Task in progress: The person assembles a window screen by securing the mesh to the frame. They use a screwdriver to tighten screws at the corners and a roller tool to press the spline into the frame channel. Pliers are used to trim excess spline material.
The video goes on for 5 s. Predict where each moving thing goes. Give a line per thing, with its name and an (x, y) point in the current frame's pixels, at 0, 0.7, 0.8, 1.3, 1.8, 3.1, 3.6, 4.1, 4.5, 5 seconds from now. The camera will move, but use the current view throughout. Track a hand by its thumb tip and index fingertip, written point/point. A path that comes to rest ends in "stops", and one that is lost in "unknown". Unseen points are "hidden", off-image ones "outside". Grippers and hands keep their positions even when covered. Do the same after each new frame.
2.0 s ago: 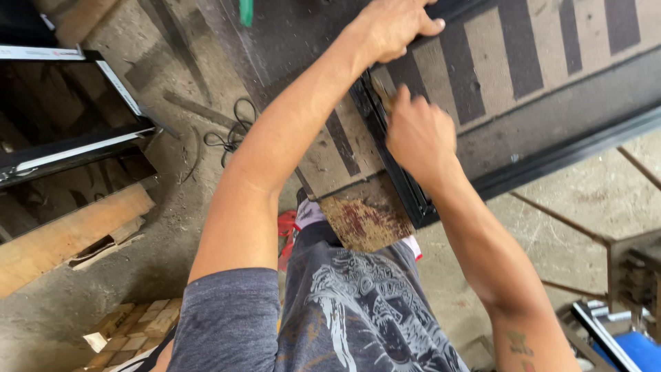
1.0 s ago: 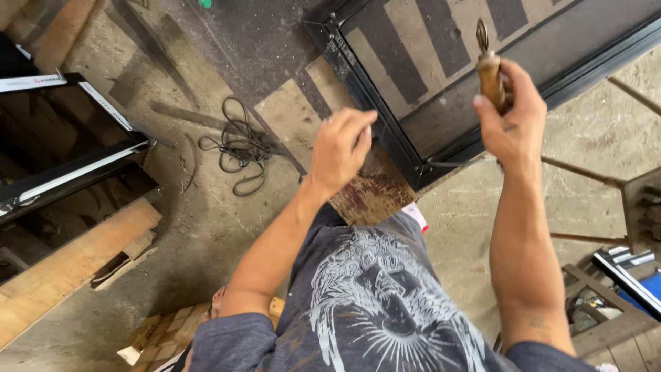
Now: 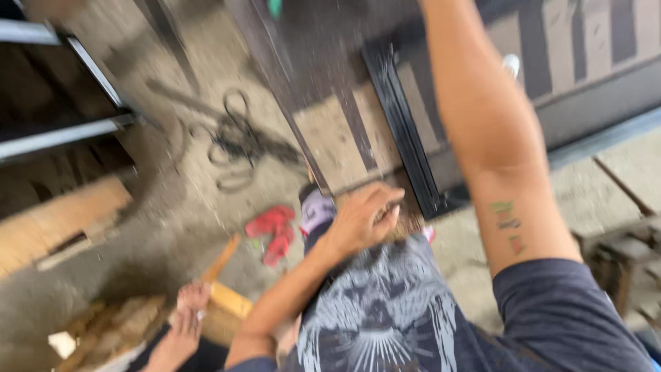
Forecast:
yellow and black screwdriver: hidden (490, 203) (477, 201) (458, 185) (436, 228) (472, 193) (459, 194) (523, 224) (474, 191) (467, 197)
gray rubber spline: hidden (439, 187) (433, 190) (424, 188) (446, 190) (429, 183) (428, 187) (445, 188) (416, 238) (411, 245)
left hand: (392, 204)/(395, 185) (420, 190)/(419, 187) (419, 189)/(419, 187) (419, 187)/(420, 184) (419, 185)/(421, 185) (421, 187)/(420, 182) (419, 189)/(419, 184) (423, 199)/(419, 196) (405, 212)/(409, 204) (402, 216)/(409, 203)

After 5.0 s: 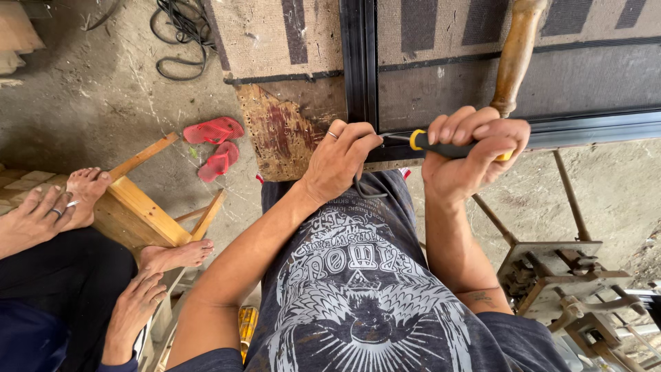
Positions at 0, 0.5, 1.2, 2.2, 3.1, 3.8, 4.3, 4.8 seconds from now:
yellow and black screwdriver: (449, 146) (432, 147) (462, 161) (592, 222) (489, 190) (474, 189) (487, 170) (505, 139)
gray rubber spline: (359, 184) (357, 170) (361, 170) (367, 150) outside outside outside outside
left hand: (364, 149)/(378, 132) (380, 152)/(385, 137) (381, 153)/(388, 138) (391, 142)/(404, 130) outside (450, 89)/(456, 93) (446, 89)/(458, 101) (452, 89)/(470, 103)
right hand: (503, 149)/(482, 135) (445, 156)/(435, 149) (528, 158)/(488, 152) (625, 222)/(601, 222) (476, 174)/(490, 176) (496, 206)/(489, 203) (506, 193)/(494, 191) (528, 137)/(524, 150)

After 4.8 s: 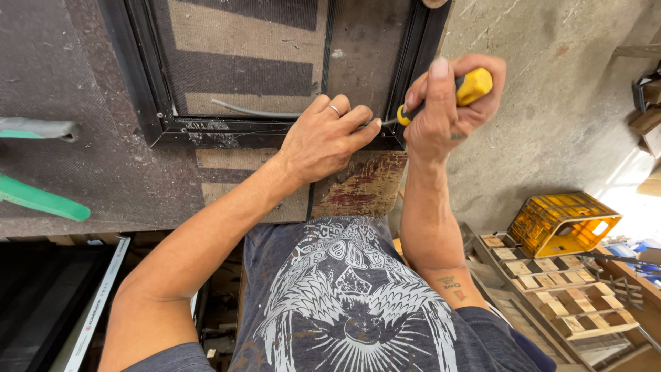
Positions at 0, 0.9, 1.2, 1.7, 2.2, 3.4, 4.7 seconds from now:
wooden-handled spline roller: (434, 3) (434, 3) (434, 3) (434, 3) (434, 3) (434, 3) outside
yellow and black screwdriver: (432, 103) (440, 137) (434, 149) (491, 166) (435, 127) (446, 135) (323, 226)
gray rubber spline: (268, 114) (266, 100) (265, 111) (265, 97) (264, 93) (266, 107) (249, 136)
left hand: (358, 139)/(379, 120) (356, 136)/(375, 120) (356, 134)/(372, 119) (356, 134)/(373, 117) (364, 129)/(369, 117) (358, 125)/(368, 112) (248, 126)/(241, 117)
right hand: (446, 68)/(459, 78) (467, 141)/(468, 140) (452, 151)/(459, 148) (509, 165)/(521, 164) (455, 133)/(460, 133) (456, 140)/(464, 140) (394, 35)/outside

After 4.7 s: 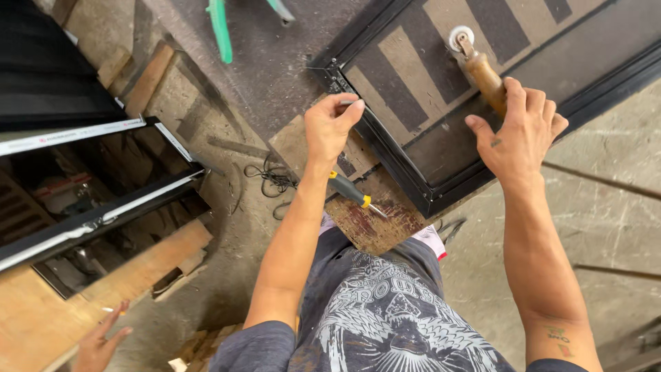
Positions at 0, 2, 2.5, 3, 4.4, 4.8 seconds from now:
wooden-handled spline roller: (487, 81) (452, 197) (449, 196) (441, 188) (421, 151) (419, 150)
gray rubber spline: (348, 102) hidden hidden (374, 114) (364, 87) (362, 99)
right hand: (475, 121)/(508, 85) (447, 206)/(462, 199) (436, 192)/(453, 185) (407, 166)/(420, 147) (390, 135)/(405, 120) (391, 140)/(405, 125)

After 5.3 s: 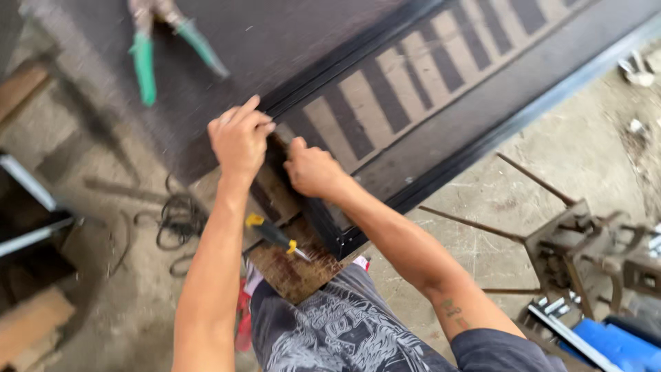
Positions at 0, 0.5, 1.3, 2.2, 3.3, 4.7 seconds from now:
wooden-handled spline roller: (307, 165) (322, 173) (325, 168) (384, 192) (390, 180) (390, 180)
yellow and black screwdriver: (274, 235) (274, 235) (274, 235) (274, 235) (304, 140) (246, 84)
left hand: (278, 122)/(273, 120) (270, 139)/(261, 118) (264, 145)/(262, 116) (265, 138)/(266, 124) (274, 161)/(287, 162) (262, 116)/(283, 124)
right hand: (299, 170)/(312, 158) (301, 171)/(313, 162) (293, 169)/(305, 158) (363, 196)/(367, 174) (295, 164)/(325, 144) (253, 105)/(260, 95)

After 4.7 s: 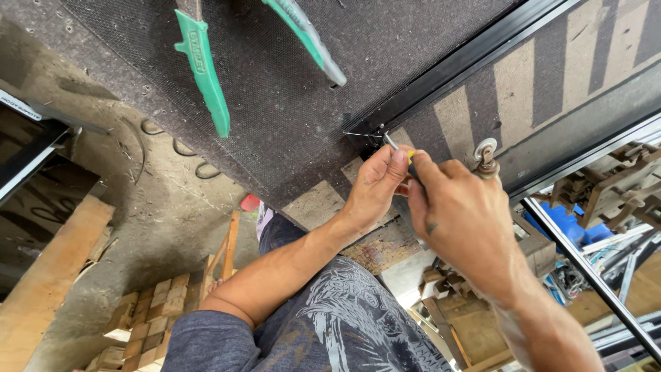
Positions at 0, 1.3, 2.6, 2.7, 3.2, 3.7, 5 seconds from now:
yellow and black screwdriver: (418, 168) (428, 188) (423, 252) (403, 238) (404, 244) stops
green-handled snips: (236, 36) (236, 36) (236, 36) (236, 36) (236, 36) outside (484, 157)
black window screen frame: (547, 103) (547, 103) (547, 103) (547, 103) (506, 146) (534, 148) (579, 189)
left hand: (398, 158)/(418, 160) (395, 164)/(414, 162) (399, 207)/(399, 202) (410, 191)/(418, 177) (424, 169)/(425, 171) (346, 118)/(323, 99) (446, 215)/(419, 204)
right hand: (413, 186)/(420, 160) (426, 196)/(428, 172) (417, 258)/(430, 241) (401, 250)/(415, 235) (453, 247)/(468, 240) (445, 249)/(452, 238) (533, 250)/(557, 207)

